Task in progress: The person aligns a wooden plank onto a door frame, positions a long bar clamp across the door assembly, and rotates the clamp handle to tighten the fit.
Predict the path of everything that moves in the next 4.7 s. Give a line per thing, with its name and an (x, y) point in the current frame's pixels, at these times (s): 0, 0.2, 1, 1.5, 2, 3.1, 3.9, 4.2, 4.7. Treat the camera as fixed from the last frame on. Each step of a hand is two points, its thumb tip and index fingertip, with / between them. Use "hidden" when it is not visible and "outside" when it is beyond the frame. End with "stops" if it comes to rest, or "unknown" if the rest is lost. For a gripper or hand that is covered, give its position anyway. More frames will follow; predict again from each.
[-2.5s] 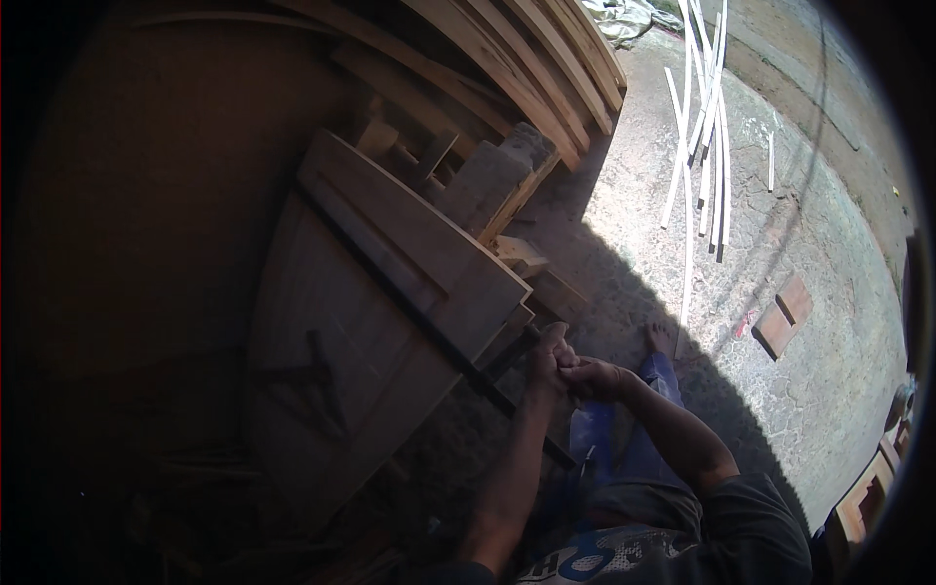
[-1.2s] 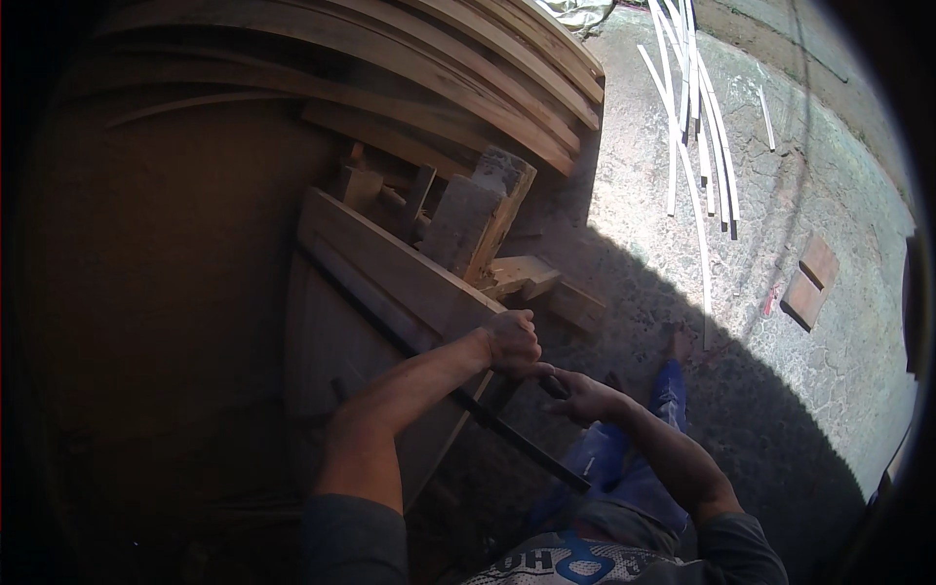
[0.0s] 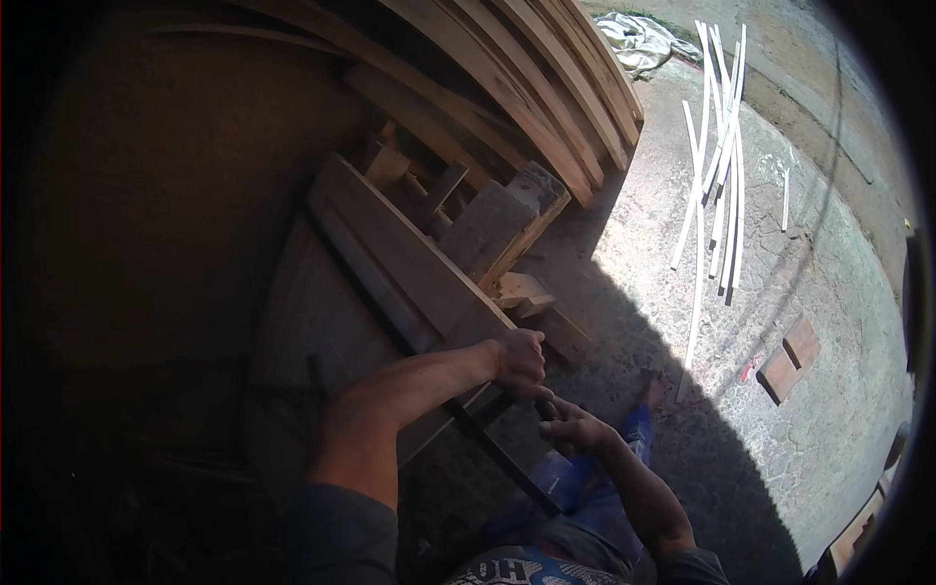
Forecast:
long metal bar clamp: (402, 345) (404, 346) (405, 348) (408, 350) (407, 349) (407, 352) (417, 353) stops
left hand: (544, 400)/(517, 377) (545, 399)/(518, 377) (548, 397)/(519, 375) (548, 396)/(518, 375) (551, 394)/(519, 375) (549, 393)/(519, 377) (550, 392)/(523, 377) (558, 393)/(531, 380) (557, 388)/(536, 377)
right hand: (544, 427)/(529, 398) (537, 425)/(540, 380) (540, 424)/(540, 387) (540, 415)/(545, 388) (545, 417)/(548, 388) (539, 425)/(544, 406) (542, 421)/(544, 412) stops

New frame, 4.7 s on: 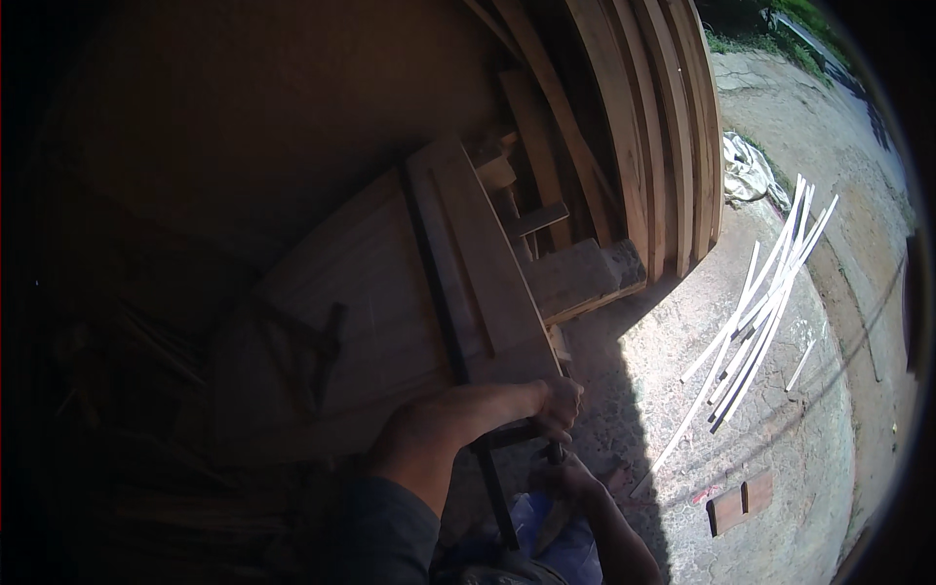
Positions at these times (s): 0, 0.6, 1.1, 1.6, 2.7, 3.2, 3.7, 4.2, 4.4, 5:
long metal bar clamp: (453, 355) (458, 367) (464, 363) (489, 349) (484, 336) (480, 337) (480, 343) (475, 345) (478, 345) (468, 347)
left hand: (563, 440)/(546, 423) (562, 434)/(552, 422) (582, 491)/(579, 478) (600, 474)/(607, 471) (600, 454)/(601, 452) (599, 458)/(603, 448) (605, 457)/(602, 449) (599, 455)/(597, 448) (598, 452)/(585, 449) (587, 454)/(570, 451)
right hand: (534, 470)/(540, 459) (537, 470)/(534, 466) (572, 484)/(539, 474) (602, 469)/(602, 467) (595, 451)/(593, 454) (593, 465)/(576, 466) (585, 463)/(563, 465) (576, 466)/(551, 469) (569, 469)/(545, 470) (569, 463)/(545, 471)

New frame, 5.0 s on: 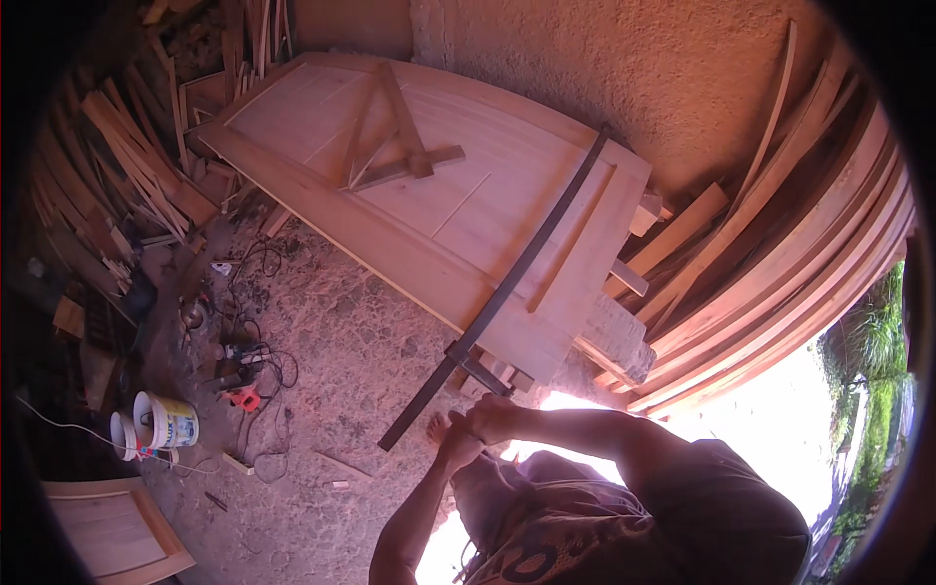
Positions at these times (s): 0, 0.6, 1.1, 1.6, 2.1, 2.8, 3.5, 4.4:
long metal bar clamp: (509, 285) (509, 281) (491, 343) (480, 418) (492, 416) (483, 415) (477, 416) (493, 409)
left hand: (486, 437)/(476, 422) (475, 424)/(475, 413) (471, 437)/(466, 427) (473, 436)/(470, 422) (471, 435)/(469, 423) (472, 435)/(470, 423) (474, 437)/(469, 425) (463, 436)/(465, 423)
right hand: (478, 430)/(455, 416) (548, 503)/(547, 487) (522, 443)/(525, 432) (508, 421)/(513, 411) unknown

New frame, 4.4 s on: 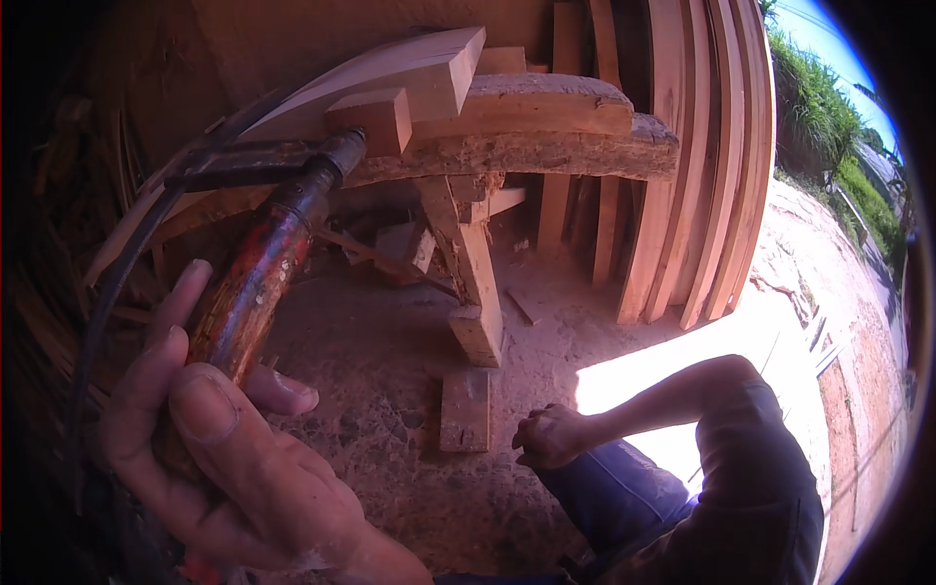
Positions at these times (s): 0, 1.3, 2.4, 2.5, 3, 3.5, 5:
long metal bar clamp: (219, 140) (246, 190) (249, 75) (267, 83) (312, 178) (302, 192) (336, 170)
left hand: (168, 386)/(166, 310) (171, 393)/(157, 298) (252, 425)/(196, 358) (286, 423)/(226, 371) (371, 423)/(324, 431) (407, 447)/(359, 481) (426, 396)/(378, 404)
right hand: (521, 462)/(519, 446) (527, 466)/(524, 450) (534, 469)/(534, 456) (550, 468)/(551, 456) (591, 528)/(574, 523) (651, 483)/(644, 470) (656, 489)/(649, 472)

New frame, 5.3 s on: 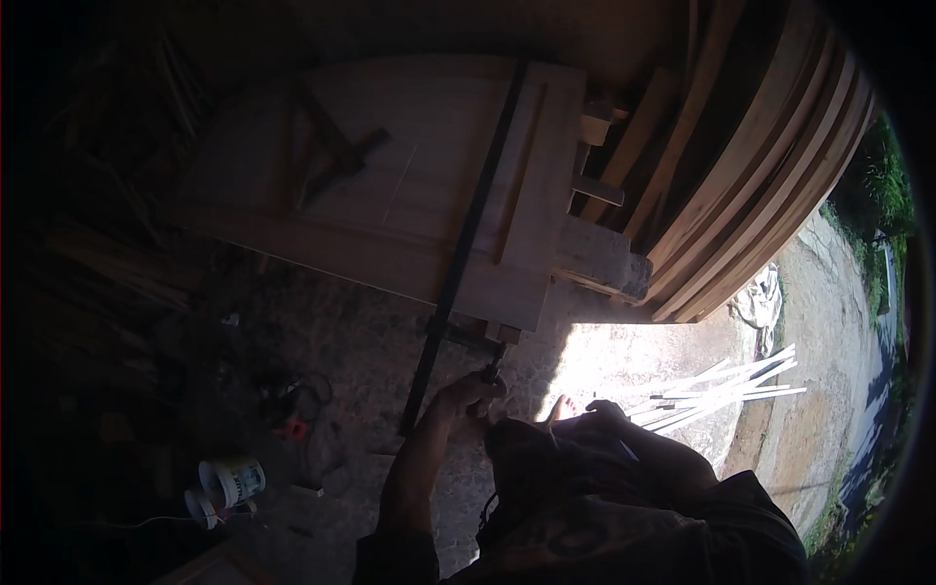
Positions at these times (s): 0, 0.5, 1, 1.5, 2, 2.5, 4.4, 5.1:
long metal bar clamp: (461, 252) (463, 245) (472, 245) stops
right hand: (580, 420)/(584, 409) (520, 333)/(512, 326) (507, 339)/(507, 333) (510, 332)/(509, 331) (511, 334)/(509, 329) (511, 334)/(511, 330) (520, 331)/(516, 323) (515, 337)/(519, 327)

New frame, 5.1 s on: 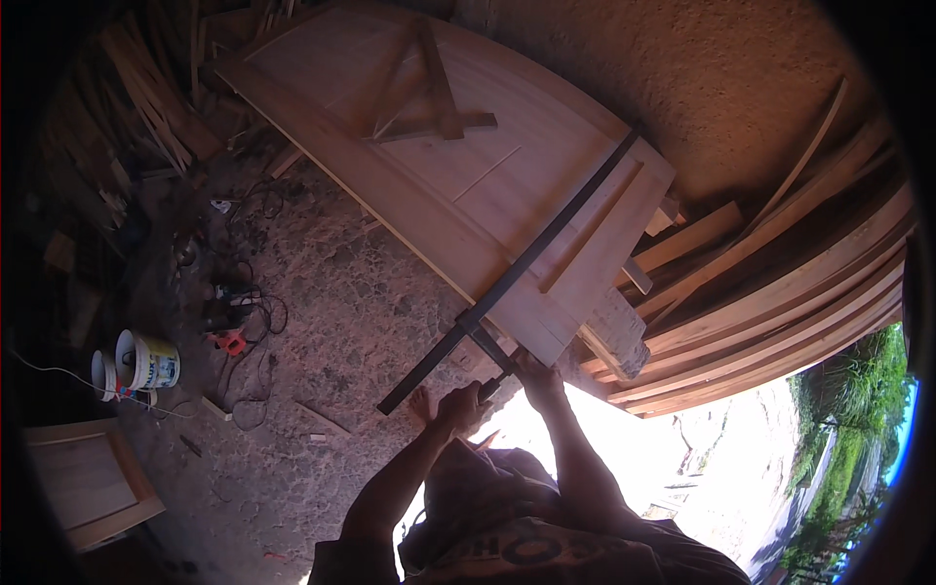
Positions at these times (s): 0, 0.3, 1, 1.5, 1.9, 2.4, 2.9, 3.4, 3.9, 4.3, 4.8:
left hand: (493, 405)/(480, 402) (498, 408)/(487, 409) (492, 405)/(484, 401) (492, 406)/(487, 407) (490, 414)/(486, 418) (488, 421)/(484, 414) (483, 420)/(480, 421) (489, 419)/(485, 416) stops
right hand: (523, 363)/(530, 356) (526, 361)/(532, 357) (528, 363)/(534, 359) (530, 365)/(536, 360) (515, 401)/(524, 392) (486, 418)/(472, 403) (482, 414)/(478, 412) (489, 414)/(479, 406) (480, 408)/(465, 396) (476, 402)/(461, 386) (478, 403)/(463, 387)

